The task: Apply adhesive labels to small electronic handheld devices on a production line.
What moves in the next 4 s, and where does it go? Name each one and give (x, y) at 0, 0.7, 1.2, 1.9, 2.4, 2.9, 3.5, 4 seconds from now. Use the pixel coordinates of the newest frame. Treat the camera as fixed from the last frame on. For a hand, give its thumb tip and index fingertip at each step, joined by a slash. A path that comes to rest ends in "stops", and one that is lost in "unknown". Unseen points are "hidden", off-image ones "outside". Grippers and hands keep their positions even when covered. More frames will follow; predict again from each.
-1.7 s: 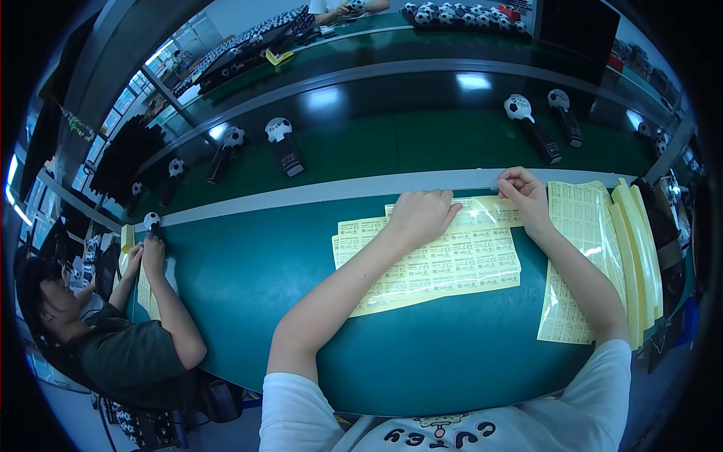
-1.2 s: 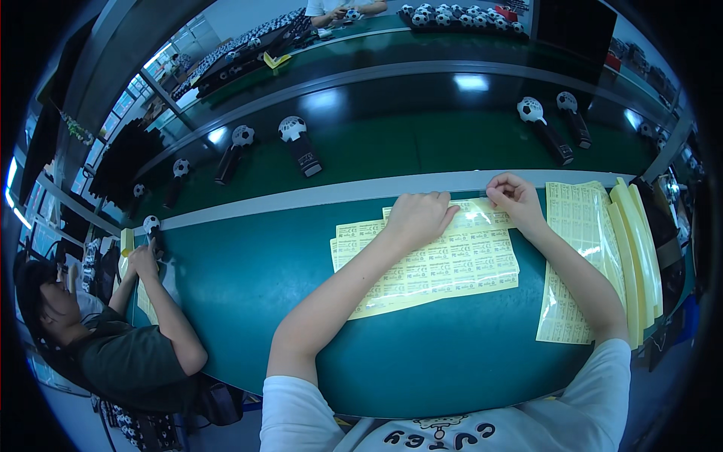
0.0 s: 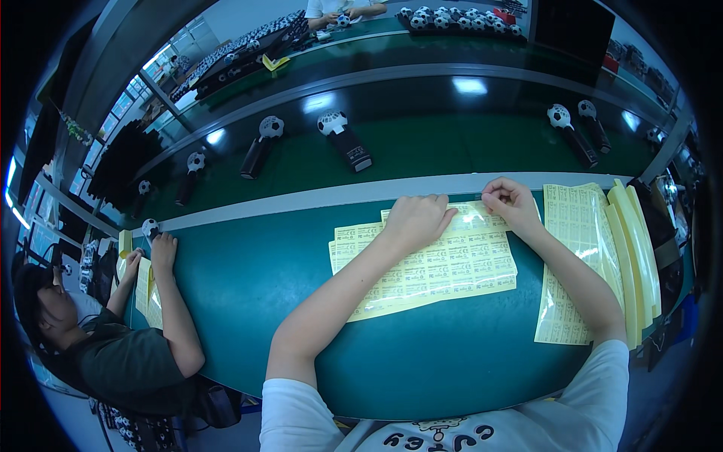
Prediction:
small clear printed label: (479, 198) (476, 198) (474, 198) (471, 198) (470, 199) (469, 199) (471, 199) (478, 173)

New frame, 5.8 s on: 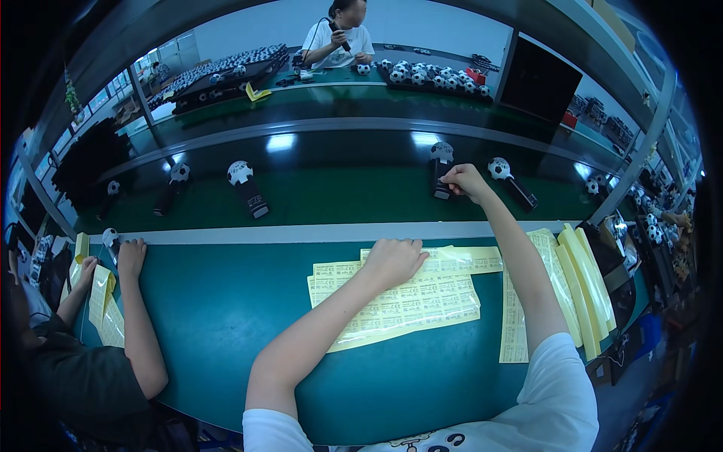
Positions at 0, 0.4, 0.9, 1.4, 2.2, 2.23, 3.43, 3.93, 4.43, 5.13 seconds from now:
small clear printed label: (441, 183) (455, 186) (473, 187) (512, 189) (512, 189) (512, 189) (512, 189) (512, 189) hidden hidden
right hand: (443, 179)/(448, 181) (457, 181)/(462, 183) (473, 184)/(483, 173) (440, 235)/(436, 229) (434, 250)/(432, 246) (434, 250)/(432, 246) (440, 236)/(441, 234) stops

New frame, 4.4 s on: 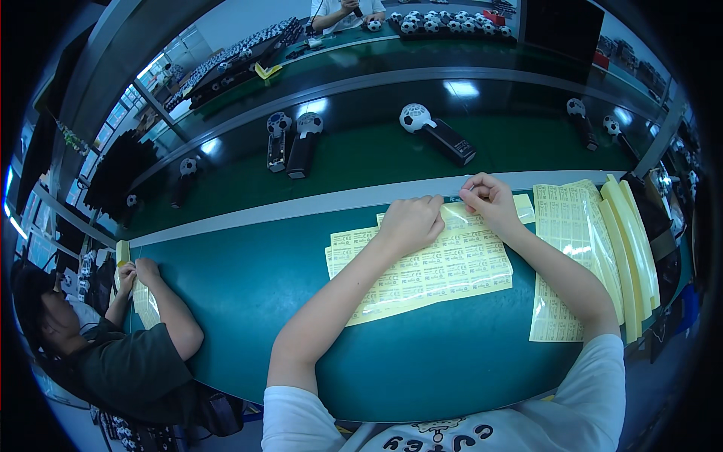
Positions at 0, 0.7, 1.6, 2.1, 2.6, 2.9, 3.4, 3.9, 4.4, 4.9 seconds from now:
small clear printed label: (455, 195) (453, 198) (376, 156) (350, 149) (375, 146) (391, 144) (421, 141) (508, 145) stops
left hand: (437, 215)/(435, 208) (436, 215)/(435, 208) (441, 218)/(437, 210) (446, 219)/(440, 213) (446, 219)/(440, 212) (446, 220)/(440, 212) (446, 220)/(440, 210) (437, 205)/(431, 178) (429, 204)/(435, 171) (427, 205)/(432, 176)
right hand: (461, 194)/(464, 192) (459, 194)/(462, 194) (426, 143)/(430, 142) (390, 137)/(395, 138) (408, 136)/(413, 137) (421, 135)/(426, 138) (442, 136)/(449, 132) (448, 179)/(446, 172) (455, 200)/(452, 192) (454, 202)/(451, 197)

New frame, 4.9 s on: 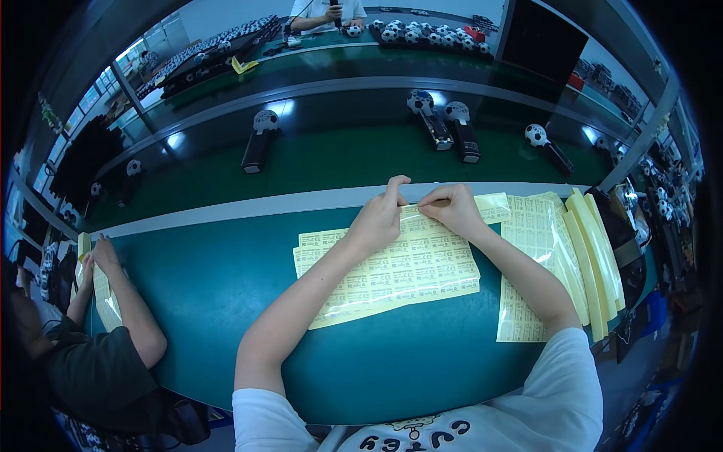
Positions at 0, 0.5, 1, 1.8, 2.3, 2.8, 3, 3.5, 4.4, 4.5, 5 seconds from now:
narrow yellow label backing strip: (423, 218) (427, 215) (434, 215) (431, 217) (431, 216) (432, 215) (432, 215) (435, 217) (438, 211) (475, 206) (470, 206)
black handheld device with soccer-ball head: (430, 120) (430, 120) (453, 118) (554, 147) stops
small clear printed label: (415, 208) (435, 147) (422, 141) (401, 132) (353, 138) (368, 142) (377, 143) (400, 143) (441, 139) stops
left hand: (396, 209)/(404, 181) (396, 209)/(404, 183) (401, 210)/(411, 188) (402, 212)/(415, 200) (405, 215)/(416, 205) (406, 215)/(418, 205) (405, 216)/(417, 206) (405, 215)/(418, 205) (402, 203)/(404, 188) (406, 204)/(405, 190) (399, 208)/(401, 201)
right hand: (423, 208)/(420, 203) (440, 150)/(437, 130) (460, 119)/(476, 101) (407, 129)/(411, 126) (356, 134)/(360, 136) (370, 136)/(375, 139) (379, 136)/(384, 139) (401, 136)/(407, 138) (411, 183)/(413, 182) (417, 211)/(417, 207) (425, 204)/(422, 197)

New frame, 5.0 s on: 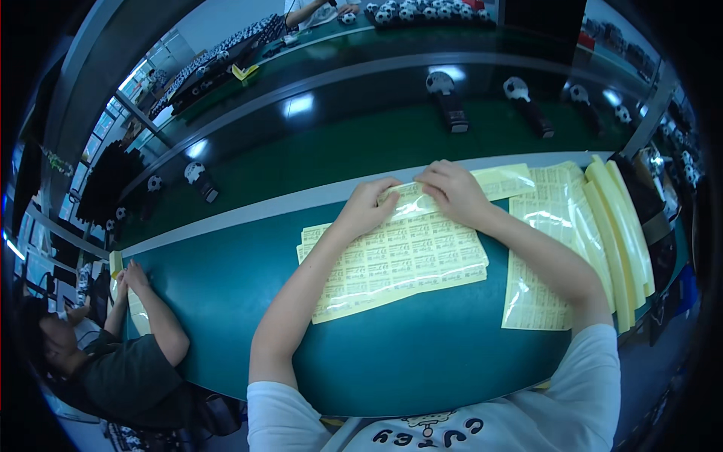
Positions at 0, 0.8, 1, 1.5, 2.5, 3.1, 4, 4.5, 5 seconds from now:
narrow yellow label backing strip: (474, 186) (427, 204) (424, 206) (428, 196) stops

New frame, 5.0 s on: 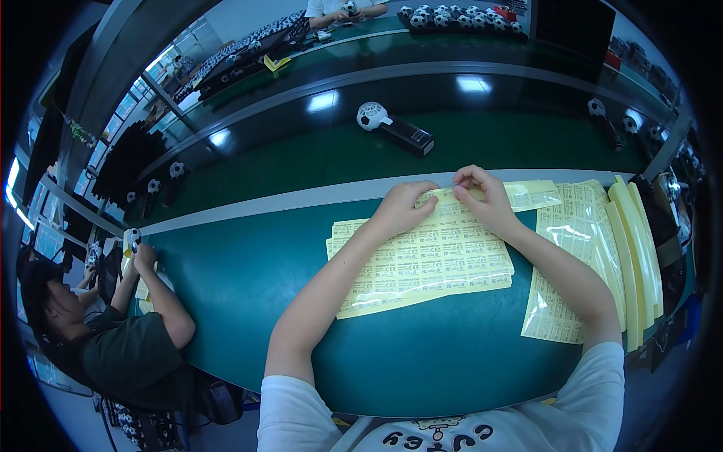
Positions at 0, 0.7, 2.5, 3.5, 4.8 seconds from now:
left hand: (436, 201)/(436, 193) (436, 201)/(433, 189) (433, 198)/(422, 195) stops

